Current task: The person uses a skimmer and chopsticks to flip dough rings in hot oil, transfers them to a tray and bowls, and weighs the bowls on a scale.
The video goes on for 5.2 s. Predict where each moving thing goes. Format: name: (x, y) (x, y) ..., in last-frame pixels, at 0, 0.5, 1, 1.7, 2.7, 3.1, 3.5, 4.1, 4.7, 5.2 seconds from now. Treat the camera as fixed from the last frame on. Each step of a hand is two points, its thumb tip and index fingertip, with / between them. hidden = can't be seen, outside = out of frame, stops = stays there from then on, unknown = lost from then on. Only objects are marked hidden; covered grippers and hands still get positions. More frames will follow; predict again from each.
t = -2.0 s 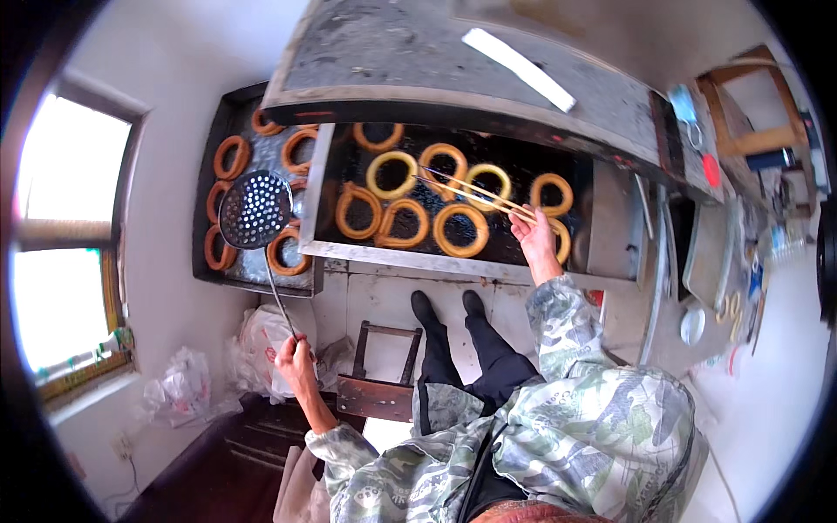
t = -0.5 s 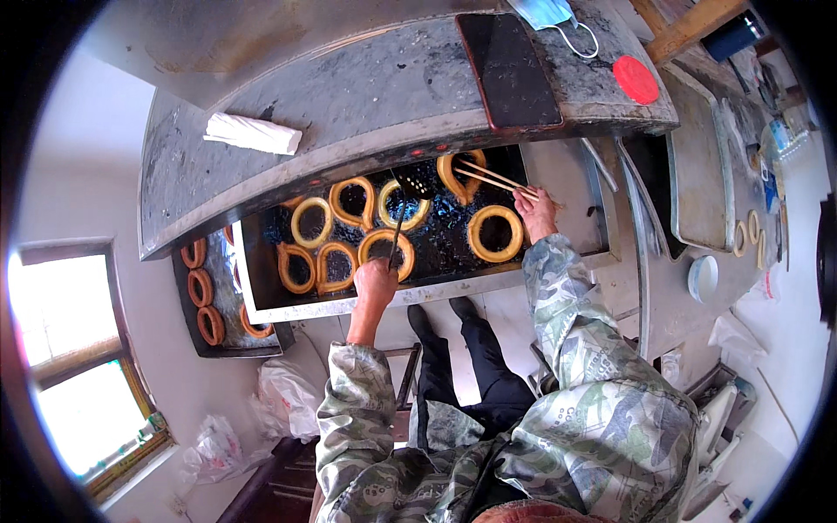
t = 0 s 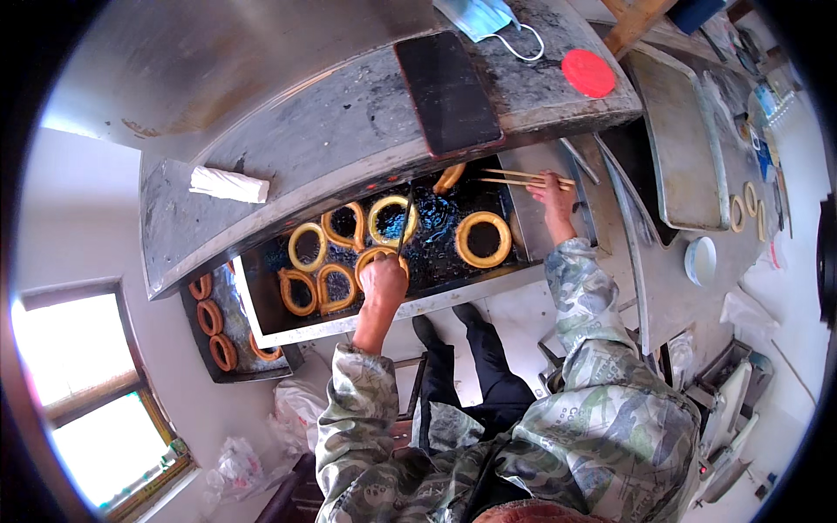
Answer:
black perforated skimmer: (411, 203) (404, 228) (425, 248) (439, 230) (314, 287) (297, 294) (300, 285) (280, 287) (266, 285) (256, 293)
pair of long wooden chopsticks: (526, 179) (535, 206) (508, 240) (536, 233) (424, 256) (437, 247) (487, 221) (447, 196) (380, 203) (354, 245)
round golden dough ring: (483, 239) (483, 239) (478, 238) (475, 216) (465, 204) stops
golden dough ring with overlapping ends: (449, 177) (449, 146) stops
pointed golden dough ring: (344, 224) (344, 224) (344, 224) (344, 224) (344, 224) (344, 224) (344, 224) (344, 224) (340, 231) (322, 231)
left hand: (396, 268)/(395, 265) (388, 302)/(387, 298) (391, 335)/(390, 334) (405, 340)/(403, 336) (344, 390)/(343, 391) (340, 398)/(337, 397) (341, 390)/(338, 388) (327, 390)/(324, 386) (314, 387)/(312, 383) (307, 391)/(305, 386)
right hand: (546, 171)/(538, 172) (555, 199)/(546, 203) (531, 233)/(524, 233) (559, 227)/(551, 225) (435, 238)/(431, 241) (469, 217)/(460, 226) (512, 195)/(505, 200) (463, 178)/(460, 182) (386, 188)/(384, 190) (356, 228)/(356, 232)

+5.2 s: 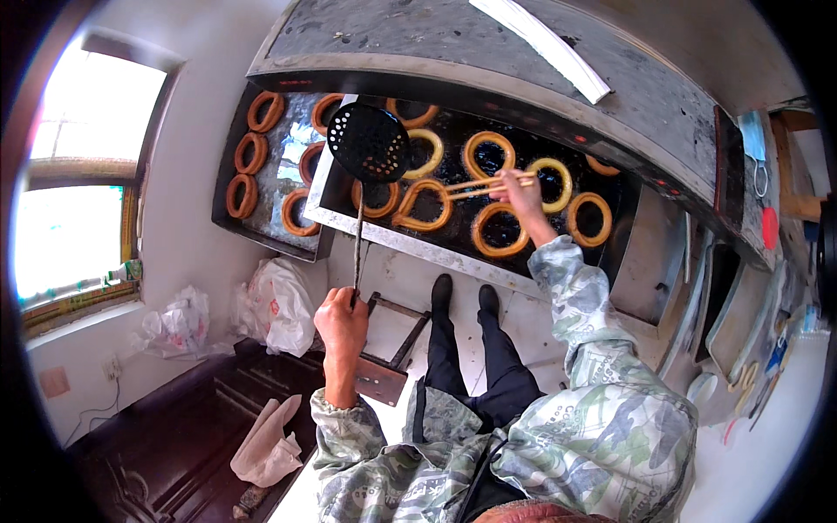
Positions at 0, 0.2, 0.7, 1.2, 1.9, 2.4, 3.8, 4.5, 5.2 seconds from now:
black perforated skimmer: (368, 161) (365, 162) (372, 169) (385, 181) (378, 174) (355, 165) (335, 156) (350, 161) (344, 161)
pair of long wooden chopsticks: (489, 184) (490, 191) (487, 197) (530, 207) (530, 197) (475, 161) (462, 192) (457, 126) (465, 136)
teardrop-shaped golden dough ring: (425, 205) (428, 204) (451, 197) (463, 198) (455, 195) stops
round browned dough ring: (412, 110) (412, 110) (412, 110) (412, 110) (412, 110) (412, 110) (412, 110) (412, 110) (411, 131)
left hand: (357, 301)/(356, 293) (355, 301)/(353, 294) (360, 300)/(359, 296) (375, 308)/(371, 305) (369, 309)/(364, 307) (347, 305)/(344, 298) (332, 298)/(330, 291) (344, 296)/(341, 290) (337, 296)/(334, 288)
right hand: (505, 171)/(497, 174) (505, 176)/(499, 179) (521, 190)/(512, 192) (569, 206)/(556, 206) (544, 192)/(536, 188) (491, 154)/(485, 152) (497, 185)/(485, 186) (471, 119)/(467, 120) (476, 128)/(474, 129)

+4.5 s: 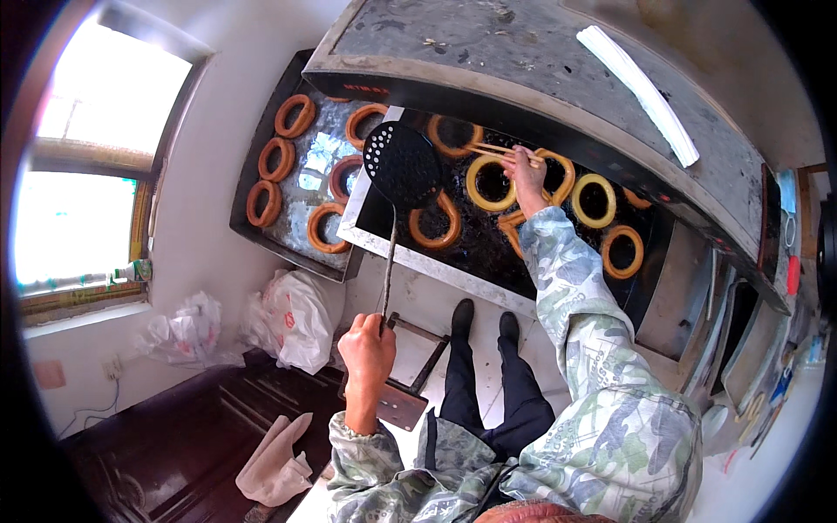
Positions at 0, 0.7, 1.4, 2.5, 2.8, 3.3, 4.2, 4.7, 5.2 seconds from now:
black perforated skimmer: (400, 183) (392, 182) (385, 175) (406, 186) (416, 182) (416, 178) (438, 178) (446, 182) (455, 182)
pair of long wooden chopsticks: (504, 153) (511, 164) (514, 176) (525, 137) hidden hidden hidden hidden hidden
pointed golden dough ring: (552, 177) (552, 177) (552, 177) (552, 177) (552, 177) (552, 177) (552, 177) (552, 177) (571, 176)
round browned dough ring: (455, 133) (454, 153) (455, 158) (449, 165) stops
left hand: (385, 328)/(382, 321) (377, 326)/(374, 318) (374, 343)/(372, 333) (391, 337)/(390, 328) (394, 334)/(394, 323) (392, 328)/(392, 316) (408, 323)/(406, 312) (414, 325)/(413, 313) (421, 323)/(420, 313)
right hand: (519, 148)/(514, 148) (524, 157)/(520, 158) (558, 187)/(548, 184) (548, 126)/(552, 121) (535, 118)/(537, 115) (547, 120)/(543, 118) (610, 164)/(609, 160) (603, 142)/(600, 138) (643, 176)/(638, 170)

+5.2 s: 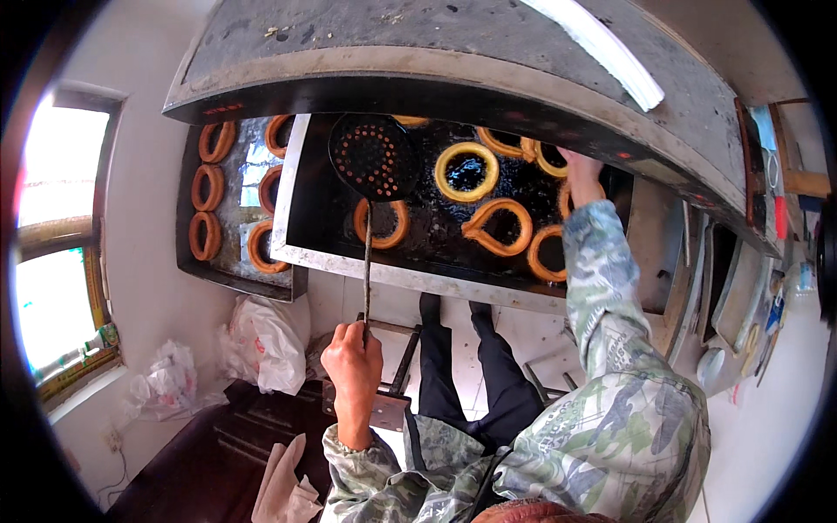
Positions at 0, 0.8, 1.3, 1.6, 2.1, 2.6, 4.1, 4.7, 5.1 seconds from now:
black perforated skimmer: (373, 175) (427, 190) (434, 193) (417, 203) (433, 198) (519, 191) (646, 260) (653, 260) (654, 264)
pair of long wooden chopsticks: hidden (548, 164) (591, 173) (531, 202) (600, 196) (585, 173) (678, 318) (644, 305) (644, 304)
pointed golden dough ring: (506, 141) (499, 145) (521, 161) stops
pale yellow dough ring: (555, 157) (555, 157) (555, 157) (555, 157) (555, 157) (555, 155) (501, 124) stops
left hand: (368, 338)/(365, 328) (389, 331)/(386, 330) (392, 332)/(387, 330) (383, 333)/(377, 330) (389, 338)/(384, 333) (442, 311)/(439, 310) (553, 353)/(551, 347) (589, 351)/(585, 344) (586, 354)/(583, 343)
right hand: (593, 126)/(586, 120) (585, 184)/(573, 177) (624, 180)/(613, 175) (556, 195)/(542, 194) (630, 205)/(620, 197) (598, 176)/(592, 171) (677, 342)/(680, 330) (628, 335)/(630, 323) (634, 336)/(636, 321)

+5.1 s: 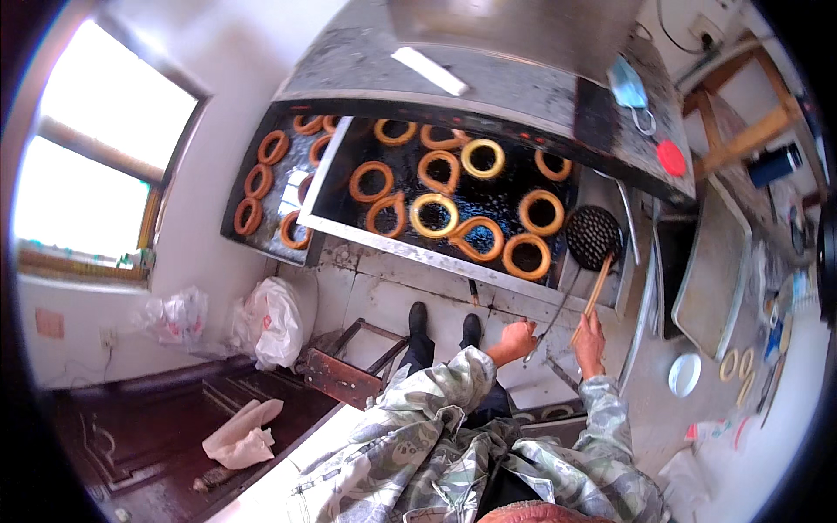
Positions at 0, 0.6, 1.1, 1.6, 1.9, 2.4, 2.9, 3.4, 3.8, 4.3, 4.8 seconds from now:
black perforated skimmer: (587, 250) (585, 248) (585, 247) (584, 243) (539, 227) (274, 198) (220, 239) (199, 237) (188, 235) (188, 230) (200, 224)
pair of long wooden chopsticks: (592, 298) (594, 285) (586, 299) (610, 294) (617, 268) (390, 168) (260, 181) (236, 203) (230, 201) (239, 198) (293, 202)
thick brown fried dough ring: (247, 216) (247, 216) (247, 216) (247, 216) (247, 216) (247, 216) (247, 216) (247, 216) (242, 217) (271, 219) (289, 227)
left hand: (532, 339)/(532, 330) (457, 315)/(459, 305) (535, 351)/(527, 340) (534, 325)/(530, 324) (493, 321)/(489, 322) (306, 299)/(307, 300) (266, 307)/(267, 312) (245, 299)/(244, 301) (230, 293)/(230, 296) stops
right hand: (584, 330)/(585, 314) (570, 315)/(571, 299) (586, 332)/(584, 311) (604, 308)/(609, 299) (633, 274)/(632, 268) (405, 160)/(405, 158) (259, 170)/(260, 170) (233, 195)/(236, 194) (226, 196)/(228, 196) (231, 194)/(237, 194) (298, 186)/(298, 190)

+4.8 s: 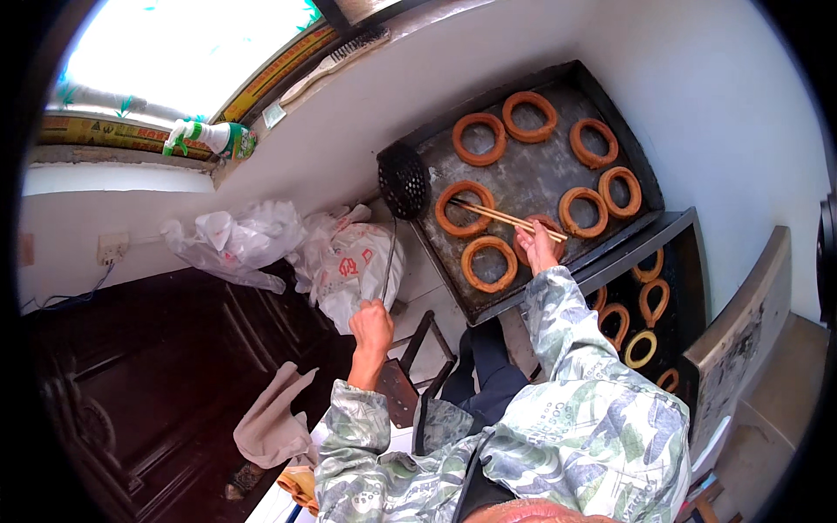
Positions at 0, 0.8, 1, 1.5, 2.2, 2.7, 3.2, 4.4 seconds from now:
black perforated skimmer: (402, 196) (424, 206) (424, 224) (374, 358) (359, 513) outside outside outside
pair of long wooden chopsticks: (510, 220) (508, 214) (510, 215) (449, 301) (333, 500) outside outside outside
thick brown fried dough ring: (464, 208) (446, 196) (447, 203) (384, 323) (346, 498) outside outside outside
left hand: (383, 311)/(379, 311) (396, 316)/(393, 313) (406, 339)/(407, 335) (417, 440)/(418, 436) outside outside outside outside
right hand: (536, 221)/(530, 220) (538, 213)/(529, 213) (545, 211)/(535, 210) (468, 294)/(460, 292) (323, 496)/(324, 493) (299, 519)/(302, 516) (295, 522)/(298, 519) outside

